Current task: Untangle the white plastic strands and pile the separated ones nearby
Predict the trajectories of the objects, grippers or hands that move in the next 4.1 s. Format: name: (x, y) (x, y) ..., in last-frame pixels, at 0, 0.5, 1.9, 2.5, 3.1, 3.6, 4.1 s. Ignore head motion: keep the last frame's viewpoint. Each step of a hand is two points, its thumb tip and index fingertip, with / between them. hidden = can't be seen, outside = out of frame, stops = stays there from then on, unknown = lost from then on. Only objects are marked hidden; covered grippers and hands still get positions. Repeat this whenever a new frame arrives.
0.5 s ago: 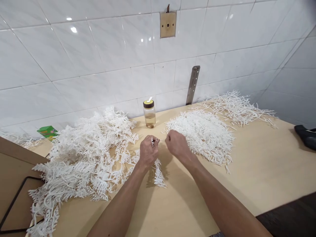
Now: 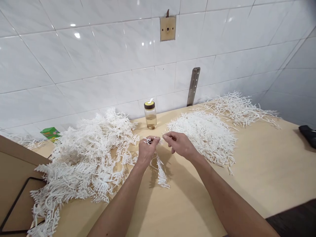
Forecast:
tangled bunch of white plastic strands: (161, 169) (159, 170) (159, 171) (152, 172) stops
right hand: (165, 137)/(164, 140) (165, 140)/(165, 143) (170, 138)/(168, 139) (163, 139)/(164, 141) (165, 139)/(164, 141) (188, 130)/(187, 131) (165, 138)/(166, 137)

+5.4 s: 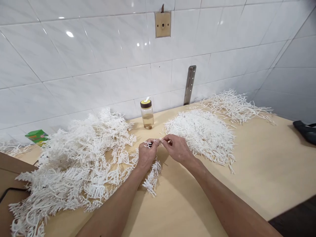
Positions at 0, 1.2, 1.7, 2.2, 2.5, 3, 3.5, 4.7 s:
left hand: (159, 140)/(159, 143) (156, 139)/(155, 144) (158, 140)/(159, 143) (159, 142)/(159, 145) (157, 139)/(157, 143) (153, 136)/(153, 142) (155, 138)/(155, 142) (156, 136)/(156, 141)
right hand: (163, 141)/(162, 143) (181, 133)/(181, 135) (161, 141)/(160, 144) (162, 143)/(162, 148) (170, 137)/(170, 140) (167, 136)/(165, 139) (158, 140)/(158, 143) (163, 139)/(164, 143)

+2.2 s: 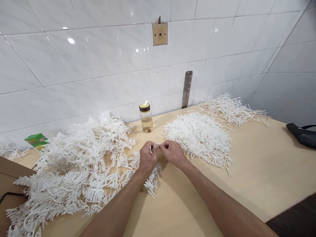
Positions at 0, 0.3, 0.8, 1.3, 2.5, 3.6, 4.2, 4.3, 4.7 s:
tangled bunch of white plastic strands: (153, 178) (153, 174) (153, 172) (152, 173) (155, 174) (157, 173) (163, 168) (165, 167) (167, 168)
left hand: (158, 145)/(158, 148) (156, 142)/(155, 146) (152, 139)/(152, 145) (154, 141)/(154, 145) (155, 140)/(155, 144) (158, 146)/(154, 137) (151, 142)/(153, 134) (147, 140)/(150, 134) (154, 149)/(155, 151)
right hand: (161, 146)/(161, 151) (169, 139)/(168, 143) (165, 139)/(163, 142) (157, 143)/(157, 146) (162, 142)/(162, 146) (164, 143)/(162, 141) (165, 142)/(164, 144) (165, 142)/(165, 144) (162, 140)/(164, 143)

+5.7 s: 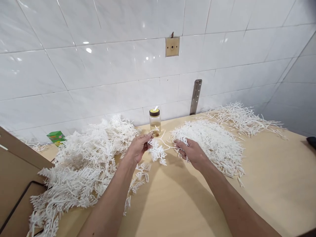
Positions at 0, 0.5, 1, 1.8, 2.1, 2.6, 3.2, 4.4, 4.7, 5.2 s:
tangled bunch of white plastic strands: (159, 151) (160, 153) (166, 160) (178, 151) (177, 166) (170, 141) (165, 145) (165, 148) (162, 145) (168, 151)
small tuft of white plastic strands: hidden hidden hidden (154, 165) (156, 166) hidden hidden (144, 147) stops
left hand: (154, 137)/(152, 139) (158, 138)/(155, 142) (166, 142)/(163, 146) (163, 151)/(159, 155) (164, 153)/(159, 151) (173, 147)/(173, 148) (160, 140)/(156, 139) (168, 144)/(166, 146) (164, 141)/(161, 146) (171, 147)/(170, 147)
right hand: (176, 142)/(176, 146) (175, 142)/(175, 141) (165, 150)/(171, 157) (186, 134)/(188, 139) (179, 139)/(178, 142) (182, 140)/(181, 140) (174, 142)/(174, 141) (168, 150)/(167, 148) (166, 153)/(167, 153) (175, 140)/(173, 145)

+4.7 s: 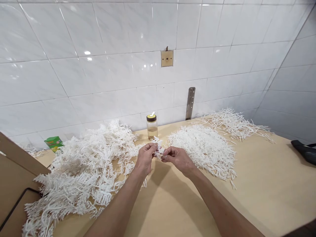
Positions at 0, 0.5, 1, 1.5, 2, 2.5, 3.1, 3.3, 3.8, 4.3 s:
tangled bunch of white plastic strands: (159, 149) (165, 154) (164, 156) (164, 157) (164, 156) (163, 157) (162, 156) (162, 156) (164, 158) (164, 157)
left hand: (160, 145)/(158, 149) (167, 150)/(166, 151) (166, 151)/(165, 155) (167, 152)/(163, 158) (165, 150)/(161, 158) (164, 154)/(162, 159) (163, 153)/(161, 158) (162, 150)/(159, 156) (166, 154)/(162, 160) (164, 154)/(161, 158)
right hand: (162, 156)/(163, 156) (171, 143)/(169, 149) (169, 150)/(167, 150) (170, 155)/(172, 160) (183, 150)/(182, 148) (166, 155)/(169, 158) (168, 157)/(168, 159) (176, 154)/(176, 156) (167, 153)/(167, 153) (173, 151)/(173, 154)

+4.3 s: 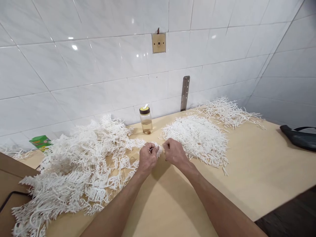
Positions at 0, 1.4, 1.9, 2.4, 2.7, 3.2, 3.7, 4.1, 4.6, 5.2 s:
left hand: (157, 146)/(155, 151) (164, 147)/(163, 150) (159, 146)/(160, 147) (157, 147)/(158, 149) (161, 148)/(160, 152) (157, 147)/(160, 148) (158, 149)/(161, 152) (160, 148)/(162, 150) (159, 148)/(162, 151) (157, 142)/(156, 144)
right hand: (167, 144)/(167, 147) (163, 141)/(163, 144) (161, 140)/(162, 143) (162, 144)/(162, 147) (166, 144)/(164, 146) (170, 137)/(169, 140) (163, 146)/(160, 148) (178, 136)/(177, 135) (163, 146)/(162, 149) (174, 137)/(174, 138)

